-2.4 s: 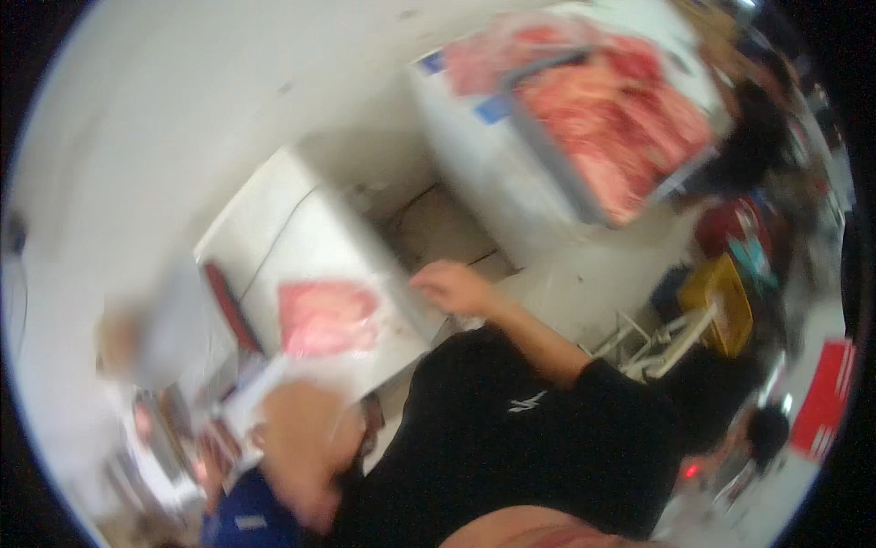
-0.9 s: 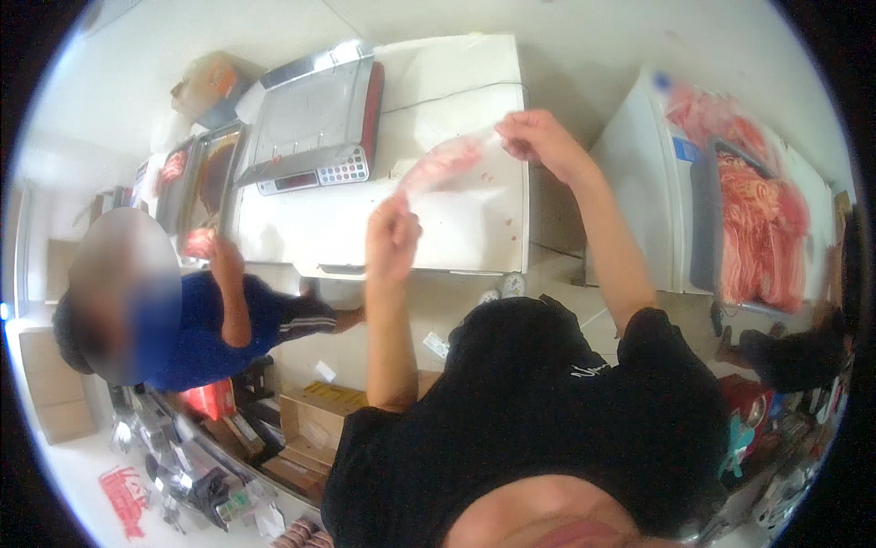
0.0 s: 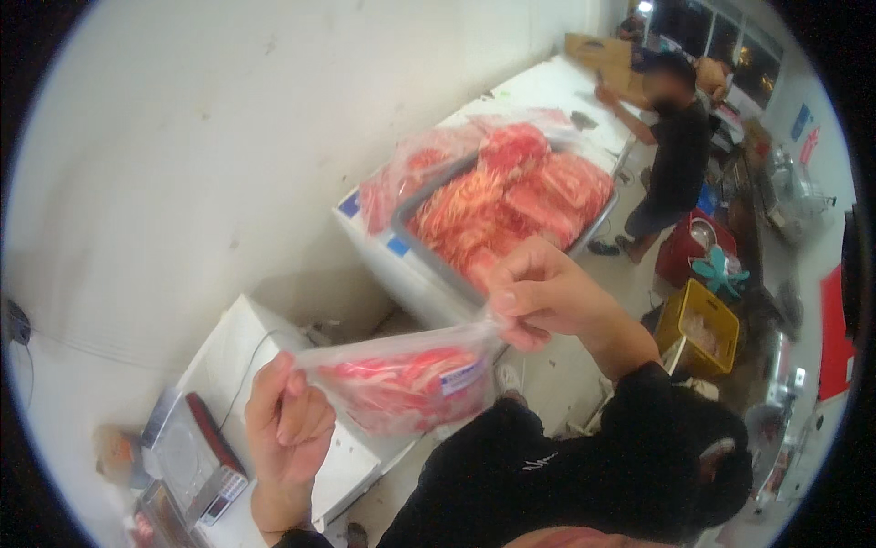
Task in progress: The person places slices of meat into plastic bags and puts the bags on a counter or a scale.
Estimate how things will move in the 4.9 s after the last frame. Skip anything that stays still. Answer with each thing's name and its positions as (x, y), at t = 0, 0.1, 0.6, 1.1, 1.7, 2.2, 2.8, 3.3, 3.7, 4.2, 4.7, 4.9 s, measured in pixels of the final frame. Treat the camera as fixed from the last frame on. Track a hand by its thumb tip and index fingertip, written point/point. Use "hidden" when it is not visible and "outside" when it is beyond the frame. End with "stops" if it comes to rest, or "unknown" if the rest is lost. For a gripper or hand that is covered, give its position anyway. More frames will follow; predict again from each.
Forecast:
clear bag packed with sliced meat: (404, 385) (477, 279) (502, 61) (483, 120) (481, 122) (501, 100) hidden hidden hidden hidden hidden hidden
clear plastic bag with barcode label: hidden hidden hidden hidden hidden (530, 104) (468, 208) (373, 443) (303, 454) (304, 461) (312, 436) (314, 437)
left hand: (267, 352)/(290, 387) (320, 256)/(338, 284) (457, 69)/(454, 75) (448, 147)/(443, 151) (457, 138)/(444, 137) (428, 140)/(420, 148) (439, 216)/(440, 194) (354, 438)/(310, 418) (305, 495)/(284, 503) (262, 459)/(260, 442) (277, 412)/(272, 409) (338, 441)/(327, 447)
right hand: (501, 297)/(514, 326) (534, 220)/(544, 244) (532, 62)/(534, 69) (509, 119)/(514, 127) (511, 139)/(504, 133) (527, 90)/(529, 90) (488, 235)/(475, 232) (407, 453)/(399, 452) (305, 414)/(301, 417) (373, 512)/(363, 520) (398, 459)/(388, 457) (408, 447)/(397, 443)

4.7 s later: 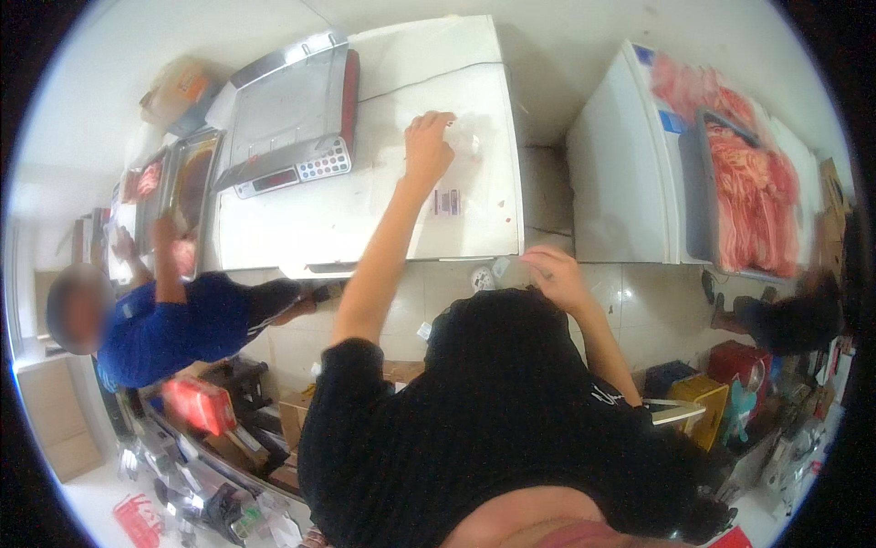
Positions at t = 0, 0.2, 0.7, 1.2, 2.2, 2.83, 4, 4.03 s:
clear plastic bag with barcode label: (456, 178) (458, 181) (430, 183) stops
left hand: (454, 129)/(451, 123) (487, 203)/(469, 200) (470, 214)/(467, 200) (470, 221)/(464, 216) (463, 210)/(457, 212) (460, 210)/(457, 213) stops
right hand: (532, 268)/(525, 258) (549, 265)/(544, 253) (540, 256)/(533, 245) (665, 230)/(662, 217) (774, 232)/(790, 220) (772, 230)/(788, 219) stops

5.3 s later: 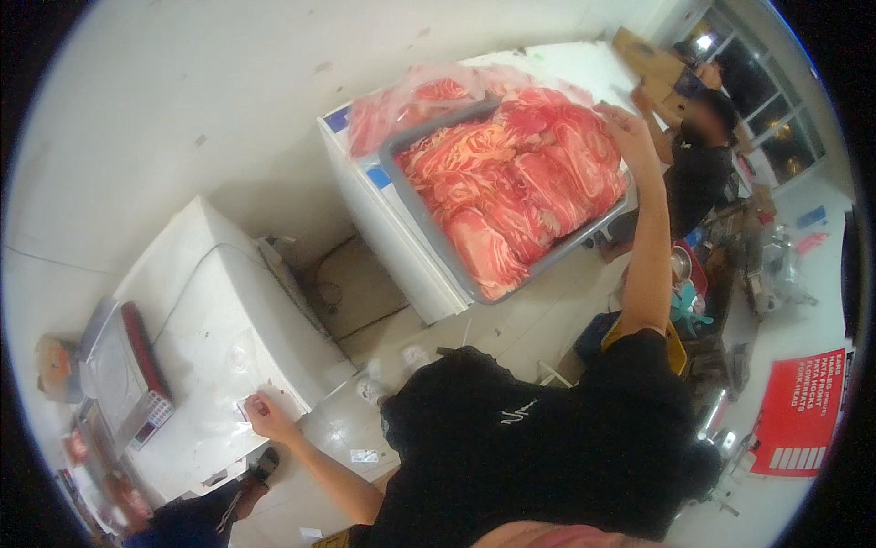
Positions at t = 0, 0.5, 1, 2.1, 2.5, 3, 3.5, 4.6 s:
clear plastic bag with barcode label: (246, 375) (246, 375) (246, 375) (251, 374) (252, 374) (254, 378) (257, 382) (258, 395)
narrow stack of marbled meat slices: (591, 141) (463, 207) (344, 368) (258, 399) (297, 364) (287, 374) (249, 384) (229, 407)
left hand: (259, 390)/(261, 393) (266, 390)/(257, 391) (298, 367)/(291, 356) (230, 414)/(230, 404) (260, 386)/(251, 379) (260, 382)/(256, 382) (291, 397)/(284, 396) (237, 406)/(234, 401)
right hand: (608, 128)/(597, 112) (494, 185)/(462, 173) (347, 316)/(323, 339) (258, 360)/(241, 386) (307, 334)/(286, 348) (292, 347)/(277, 360) (263, 362)/(252, 372) (239, 386)/(237, 377)

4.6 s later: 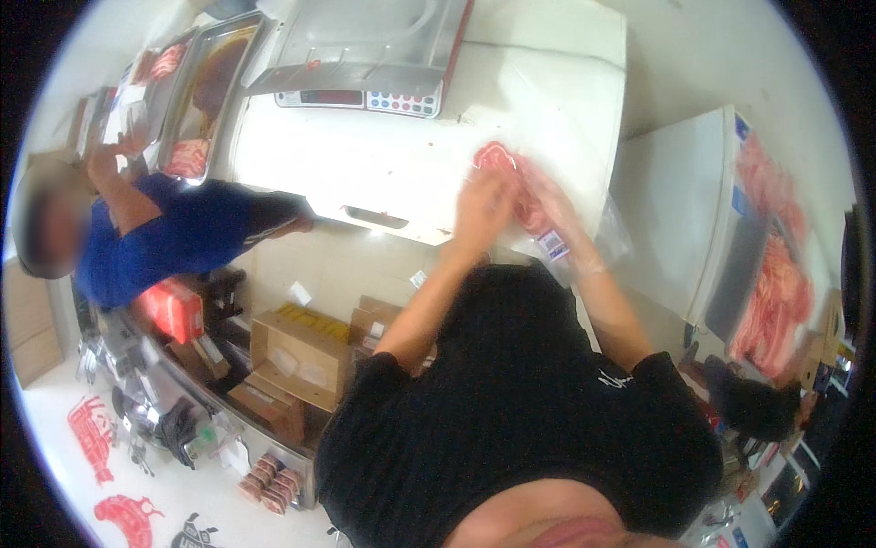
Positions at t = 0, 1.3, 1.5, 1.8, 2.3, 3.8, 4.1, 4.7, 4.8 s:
oval stack of marbled meat slices: hidden (772, 337) (773, 337) (790, 349) (734, 281) (686, 271) stops
stack of red meat slices: hidden hidden hidden hidden (794, 368) (794, 368) (797, 347) (813, 379) (815, 371)
left hand: (519, 194)/(518, 186) (502, 161)/(490, 150) (537, 168)/(528, 158) (602, 178)/(598, 172) (743, 283)/(742, 259) (703, 271)/(703, 257) stops
right hand: (528, 177)/(516, 161) (779, 334)/(789, 333) (775, 332)/(789, 327) (791, 348)/(796, 345) (754, 300)/(759, 286) (781, 327)/(784, 322) (793, 336)/(803, 321) (813, 370)/(815, 363) (815, 365)/(818, 355)

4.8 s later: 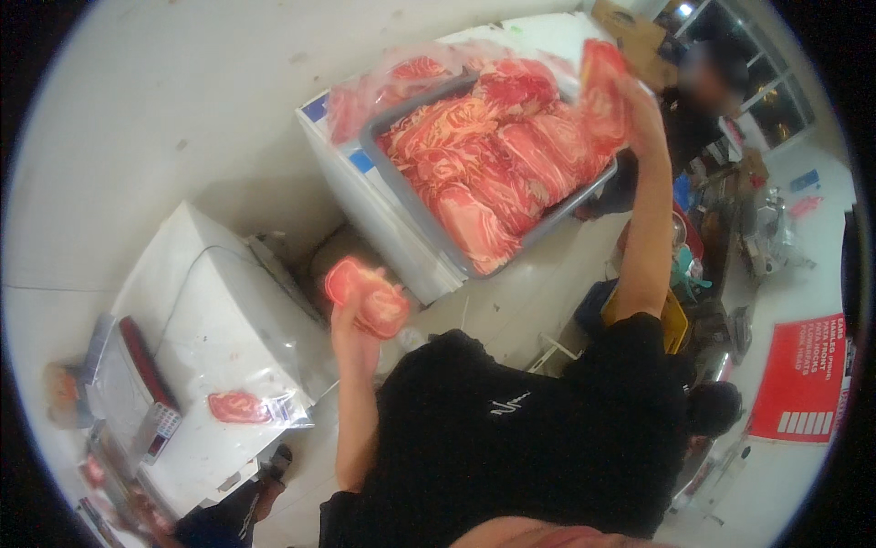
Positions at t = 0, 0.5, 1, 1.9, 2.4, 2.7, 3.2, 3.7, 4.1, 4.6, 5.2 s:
clear plastic bag with barcode label: (256, 400) (256, 400) (256, 400) (256, 400) (256, 400) (248, 394) (258, 386) (240, 387) (231, 388) (252, 385) (237, 387)
oval stack of marbled meat slices: (367, 296) (365, 289) (343, 309) (342, 311) (343, 337) (349, 351) (367, 374) (304, 368) (252, 365) (258, 364) (248, 363)
stack of red meat slices: (604, 96) (376, 247) (326, 309) (328, 313) (331, 340) (339, 351) (356, 375) (291, 373) (241, 369) (250, 366) (243, 363)
left hand: (355, 289)/(362, 267) (346, 286)/(351, 258) (327, 302)/(324, 280) (329, 307)/(316, 292) (299, 342)/(299, 339) (293, 363)/(290, 363) (300, 382)/(296, 384) (292, 387)/(290, 384) (278, 389)/(277, 382) (241, 377)/(232, 366) (315, 390)/(311, 381)
right hand: (619, 82)/(609, 72) (402, 229)/(404, 217) (371, 286)/(359, 254) (377, 247)/(332, 267) (352, 286)/(322, 315) (359, 300)/(327, 328) (385, 335)/(354, 349) (316, 346)/(297, 348) (269, 351)/(256, 350) (298, 344)/(284, 350) (292, 361)/(283, 357)

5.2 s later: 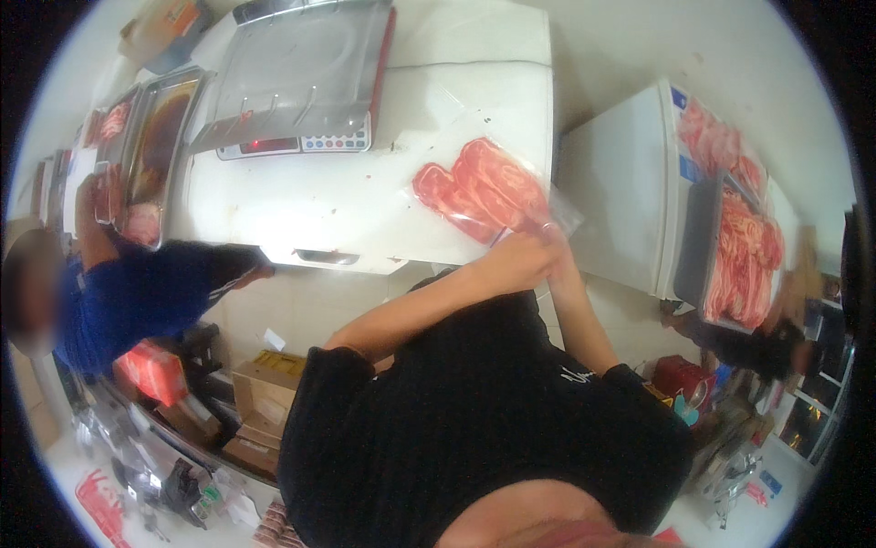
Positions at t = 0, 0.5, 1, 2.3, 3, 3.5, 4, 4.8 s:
clear plastic bag with barcode label: (493, 195) (497, 194) (512, 200) (547, 220) stops
narrow stack of marbled meat slices: (450, 200) (450, 200) (474, 209) (546, 232) stops
oval stack of marbled meat slices: (498, 182) (484, 168) (499, 179) stops
stack of red meat slices: (501, 179) (487, 166) (502, 176) stops
bunch of pink-red meat slices: hidden hidden hidden (758, 307) (758, 307) (758, 307) (757, 291) (762, 283)
left hand: (547, 267)/(550, 257) (533, 233)/(531, 226) (474, 176)/(475, 161) (604, 240)/(605, 233) (634, 252)/(638, 248) (614, 254)/(617, 250) (612, 255)/(612, 250) (683, 285)/(690, 282)
right hand: (535, 222)/(521, 209) (515, 188)/(503, 171) (545, 237)/(540, 215) (761, 285)/(769, 288) (748, 275)/(753, 272) (758, 274)/(761, 262) (774, 302)/(779, 292) (778, 291)/(781, 284)

